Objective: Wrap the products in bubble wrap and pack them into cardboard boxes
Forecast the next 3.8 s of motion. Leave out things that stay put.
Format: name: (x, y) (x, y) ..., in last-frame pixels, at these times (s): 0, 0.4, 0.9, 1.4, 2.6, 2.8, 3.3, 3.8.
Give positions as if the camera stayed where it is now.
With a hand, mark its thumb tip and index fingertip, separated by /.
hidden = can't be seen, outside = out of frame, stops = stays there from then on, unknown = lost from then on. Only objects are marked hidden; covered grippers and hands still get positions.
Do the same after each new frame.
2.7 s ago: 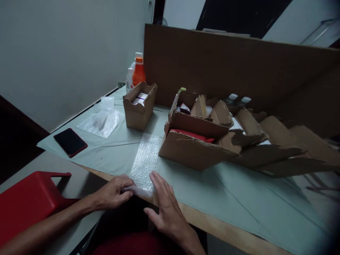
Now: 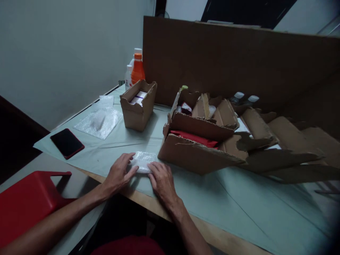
long bubble wrap strip: (143, 162) (143, 181) (175, 204) (228, 130) (178, 139) stops
cardboard box with red packets: (197, 149) (197, 149) (197, 149) (200, 154) (197, 150) (196, 149) (259, 133) (242, 140)
left hand: (136, 166)/(136, 156) (143, 180)/(143, 165) (165, 195)/(170, 171) (170, 151)/(179, 151) (170, 153)/(161, 130) (181, 151)/(174, 141) (228, 137)/(212, 115) (206, 141)/(197, 124)
right hand: (150, 174)/(147, 166) (149, 192)/(147, 181) (176, 201)/(175, 200) (246, 138)/(241, 128) (258, 169)/(265, 153) (219, 166)/(216, 158) (290, 163)/(268, 158) (261, 163)/(250, 157)

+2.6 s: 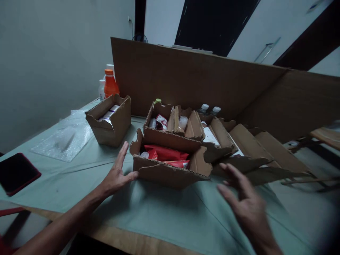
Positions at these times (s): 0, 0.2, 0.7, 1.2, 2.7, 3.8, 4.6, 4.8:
cardboard box with red packets: (169, 163) (168, 161) (211, 145) (198, 152) (129, 139) (132, 126) stops
cardboard box with white cartons: (109, 121) (109, 121) (109, 121) (109, 121) (109, 121) (102, 122) (129, 183) (155, 168)
left hand: (139, 171)/(130, 145) (147, 168)/(146, 156) (173, 157)/(166, 131) (156, 162)/(154, 141) unknown
right hand: (217, 178)/(223, 161) (187, 179)/(187, 169) (233, 175)/(222, 168) (214, 175)/(209, 167) (144, 154)/(138, 154) (97, 131)/(95, 133) (156, 213)/(160, 187) (170, 190)/(173, 181)

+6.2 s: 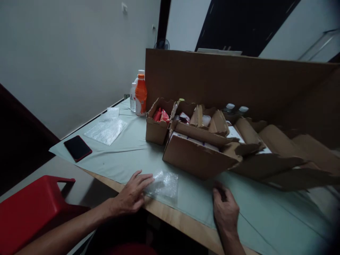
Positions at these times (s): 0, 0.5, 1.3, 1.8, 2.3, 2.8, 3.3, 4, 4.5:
rectangular bubble wrap sheet: (162, 186) (158, 180) (185, 192) (194, 203) (185, 194) (182, 195) (187, 179) (177, 190) (177, 191)
left hand: (138, 195)/(154, 181) (147, 179)/(150, 163) (171, 196)/(176, 170) (166, 198)/(159, 192) (169, 190)/(174, 169) (163, 187)/(168, 176) (160, 168)/(164, 170) (177, 204)/(183, 179) (155, 180)/(156, 169)
right hand: (215, 189)/(214, 183) (168, 182)/(169, 171) (202, 202)/(195, 198) (237, 215)/(229, 209) (203, 203)/(205, 187) (205, 205)/(204, 191) (219, 197)/(214, 196) (177, 197)/(177, 180) (203, 199)/(204, 191)

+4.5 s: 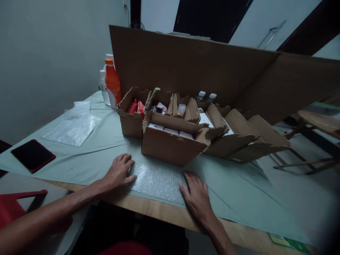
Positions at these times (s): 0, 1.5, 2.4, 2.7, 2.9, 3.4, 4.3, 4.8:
cardboard box with white cartons: (172, 140) (172, 140) (172, 140) (172, 140) (172, 140) (178, 140) (80, 155) (117, 130)
rectangular bubble wrap sheet: (157, 181) (178, 129) (178, 131) (178, 133) (179, 130) (176, 131) (75, 147) (112, 119)
left hand: (134, 175)/(136, 164) (155, 123)/(157, 128) (169, 123)/(163, 130) (176, 132)/(168, 137) (157, 132)/(161, 124) (159, 142)/(151, 125) (60, 171)/(44, 165) (85, 142)/(70, 129)
right hand: (180, 184)/(182, 175) (197, 127)/(191, 127) (186, 128)/(182, 128) (179, 149)/(176, 140) (203, 139)/(199, 133) (188, 150)/(186, 150) (107, 158)/(111, 146) (137, 141)/(146, 131)

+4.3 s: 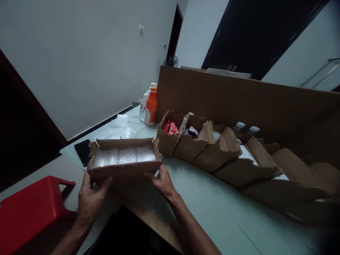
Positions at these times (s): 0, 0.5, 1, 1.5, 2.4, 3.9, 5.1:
cardboard box with white cartons: (125, 163) (166, 151) (220, 169) (212, 176) (133, 140) hidden (147, 128)
rectangular bubble wrap sheet: (125, 156) (165, 142) (207, 157) (205, 163) (134, 135) hidden (150, 122)
left hand: (110, 174)/(98, 164) (140, 156)/(129, 142) (174, 166)/(163, 144) (171, 168)/(164, 148) (135, 169)/(122, 153) unknown
right hand: (145, 172)/(148, 161) (184, 165)/(188, 156) (226, 190)/(228, 188) (224, 209)/(231, 205) (144, 157)/(144, 147) (151, 161)/(149, 154) (199, 205)/(199, 195)

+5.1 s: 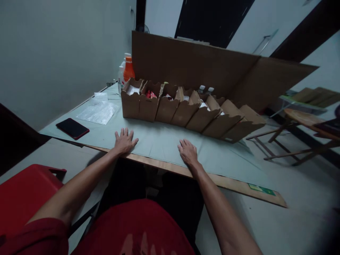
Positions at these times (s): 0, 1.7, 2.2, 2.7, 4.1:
folded bubble wrap bundle: hidden hidden hidden (208, 124) (168, 128)
right hand: (180, 145)/(179, 140) (253, 112)/(252, 112) (239, 118)/(242, 119) (221, 123)/(217, 126) (213, 103)/(214, 103)

